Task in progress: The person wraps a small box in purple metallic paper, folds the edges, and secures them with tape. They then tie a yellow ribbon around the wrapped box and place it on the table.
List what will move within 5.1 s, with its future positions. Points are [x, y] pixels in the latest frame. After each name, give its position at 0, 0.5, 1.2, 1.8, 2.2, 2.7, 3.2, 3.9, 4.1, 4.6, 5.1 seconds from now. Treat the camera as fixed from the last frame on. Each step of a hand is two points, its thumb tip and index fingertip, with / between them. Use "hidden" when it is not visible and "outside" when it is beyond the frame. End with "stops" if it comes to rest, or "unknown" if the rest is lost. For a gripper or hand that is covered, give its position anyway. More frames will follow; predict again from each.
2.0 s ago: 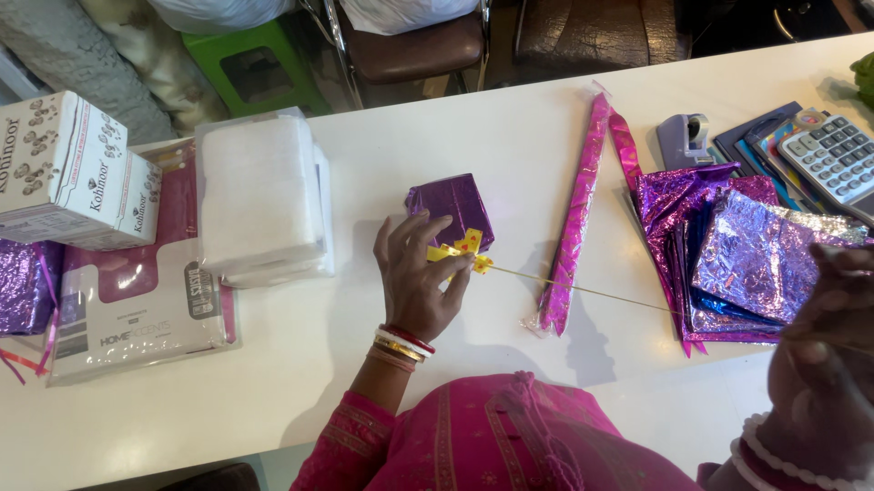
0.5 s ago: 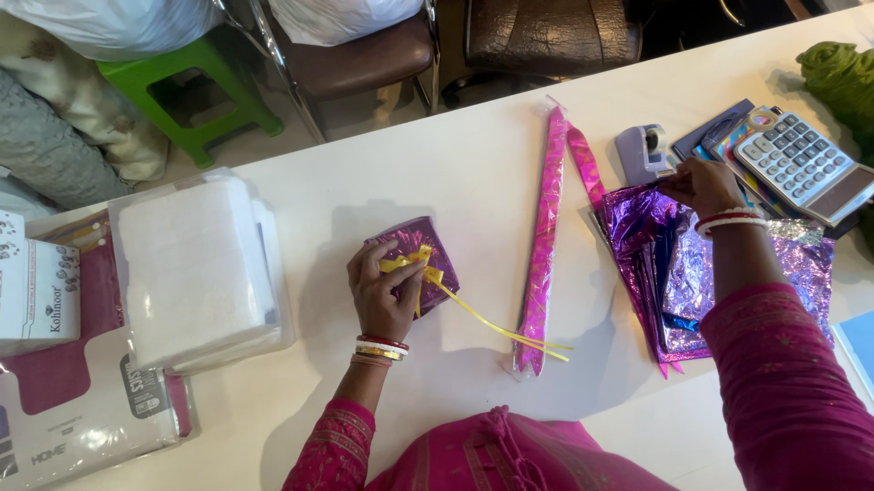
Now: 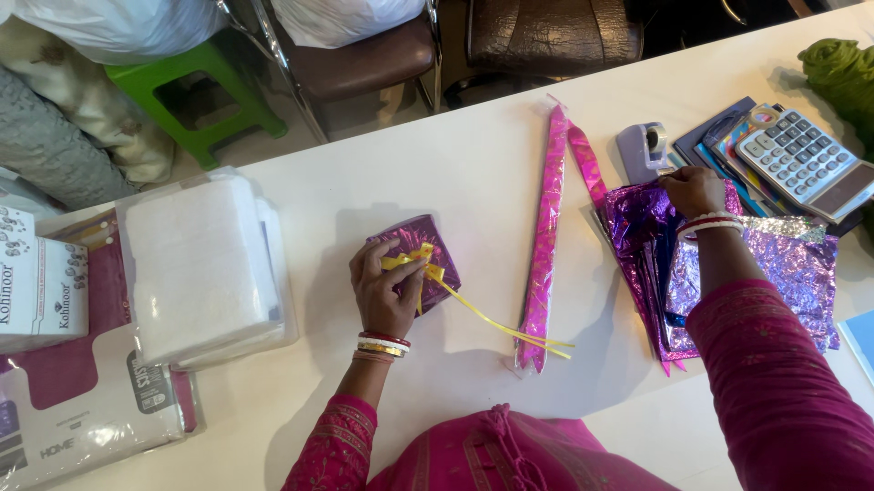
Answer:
piece of clear tape: hidden hidden [658, 198] [570, 261] [435, 356] [409, 399] [418, 394] [454, 399] [449, 363] [427, 280] hidden
left hand: [423, 271]/[422, 260] [422, 271]/[422, 262] [424, 277]/[421, 258] [412, 297]/[400, 269] [417, 369]/[426, 337] [399, 411]/[410, 413] [413, 400]/[411, 406] [450, 411]/[444, 413] [444, 373]/[443, 372] [415, 298]/[411, 290] [423, 289]/[413, 275]
right hand: [658, 179]/[667, 184] [655, 180]/[668, 188] [661, 191]/[661, 195] [637, 195]/[641, 197] [516, 351]/[442, 355] [432, 478]/[422, 396] [455, 402]/[414, 401] [461, 396]/[459, 399] [460, 361]/[459, 358] [440, 271]/[441, 268] [435, 270]/[443, 268]

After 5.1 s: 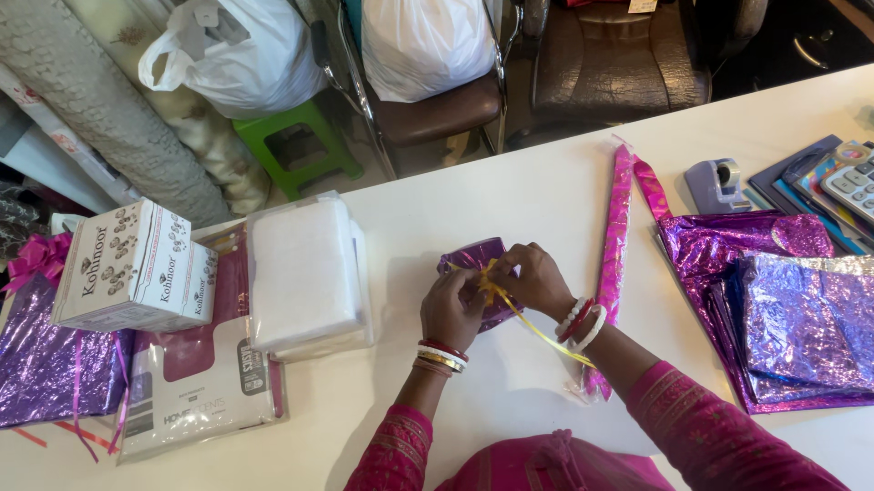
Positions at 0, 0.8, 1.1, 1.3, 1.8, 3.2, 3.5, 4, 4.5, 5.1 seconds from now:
small box wrapped in purple foil: [479, 280] [479, 280] [479, 280] [482, 274] [487, 285] [491, 285] [489, 288] [487, 282] [488, 287] [489, 319]
yellow ribbon bow: [488, 281] [489, 279] [491, 279] [491, 274] [494, 270] [484, 267] [475, 265] [470, 256] [479, 266] [481, 305]
left hand: [484, 290]/[476, 277] [496, 300]/[484, 290] [498, 303]/[484, 292] [491, 289]/[483, 284] [481, 274]/[490, 279] [481, 273]/[470, 275] [469, 270]/[460, 274] [465, 266]/[456, 273] [451, 306]/[442, 287] [478, 384]/[463, 328]
right hand: [494, 277]/[502, 275] [494, 276]/[516, 262] [501, 269]/[511, 265] [511, 271]/[504, 249] [501, 275]/[491, 246] [484, 267]/[485, 245] [475, 264]/[476, 242] [472, 260]/[482, 217] [538, 259]/[518, 255] [534, 348]/[532, 294]

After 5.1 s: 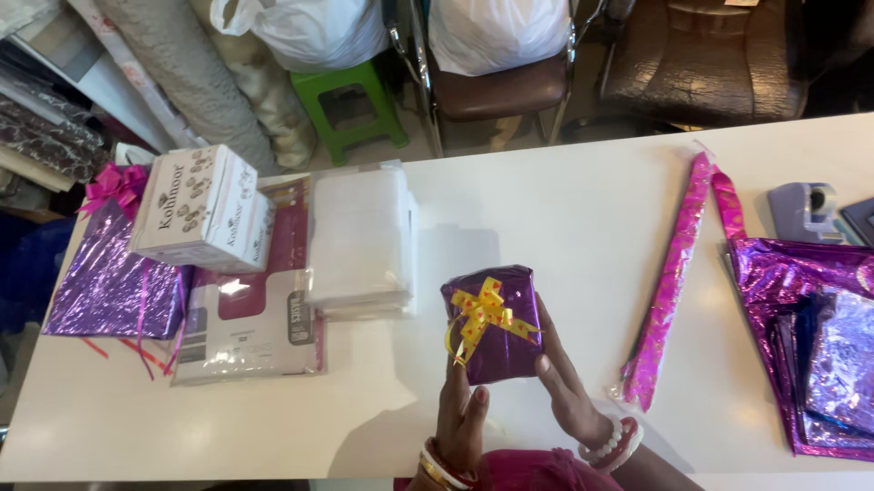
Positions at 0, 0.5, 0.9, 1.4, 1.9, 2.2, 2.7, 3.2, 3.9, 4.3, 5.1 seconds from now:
small box wrapped in purple foil: [493, 325] [362, 334] [323, 279] [90, 347] stops
yellow ribbon bow: [485, 310] [345, 318] [306, 259] [296, 257] [296, 257] hidden hidden hidden hidden hidden hidden
light purple metallic wrapping sheet: [844, 361] [844, 361] [844, 361] [844, 361] [844, 361] [844, 361] [752, 258] [689, 266] [514, 267] [489, 295] [502, 291]
left hand: [479, 391]/[466, 332] [298, 378]/[335, 343] [255, 298]/[289, 272] [252, 318]/[223, 292] [545, 435]/[547, 429] [469, 394]/[469, 391] [471, 374]/[473, 372] [502, 356]/[502, 335] [431, 341]/[411, 322] [429, 353]/[398, 321] [414, 334]/[407, 333]
right hand: [538, 356]/[537, 299] [399, 426]/[414, 308] [339, 368]/[375, 270] [355, 398]/[368, 305] [579, 362]/[574, 369] [641, 267]/[650, 273] [659, 256]/[676, 251] [660, 312]/[660, 299] [600, 307]/[600, 313] [585, 289]/[615, 268] [605, 292]/[602, 286]

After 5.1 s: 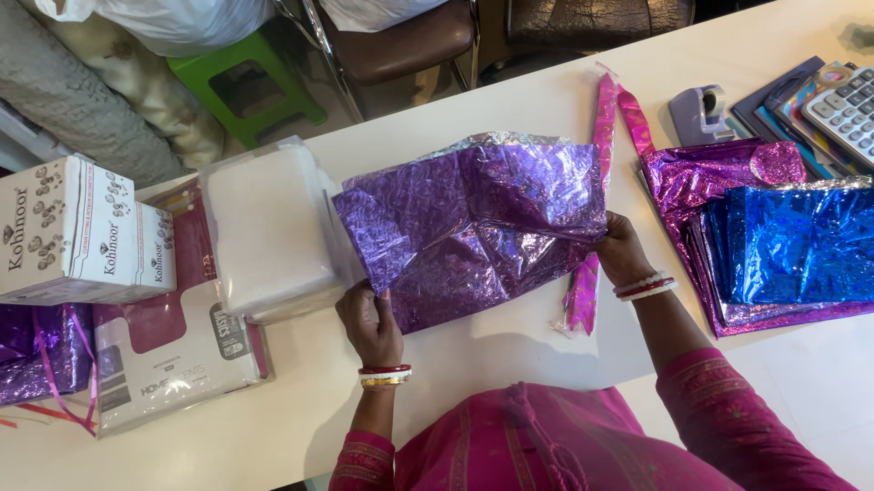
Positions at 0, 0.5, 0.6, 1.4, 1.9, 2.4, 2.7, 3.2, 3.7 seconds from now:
light purple metallic wrapping sheet: [471, 229] [485, 227] [482, 231] [511, 306] [511, 307] [511, 308] [509, 316] [505, 296] [524, 206]
left hand: [385, 292]/[377, 292] [372, 290]/[379, 279] [371, 291]/[377, 287] [440, 354]/[449, 346] [461, 367]/[470, 366] [474, 389]/[498, 352] [476, 360]/[495, 344] [476, 244]/[442, 191] [429, 142]/[412, 143]
right hand: [576, 233]/[573, 227] [589, 223]/[592, 204] [600, 219]/[605, 196] [498, 291]/[462, 257] [497, 300]/[471, 287] [517, 327]/[454, 268] [523, 331]/[503, 293] [554, 316]/[517, 305] [574, 315]/[570, 300]

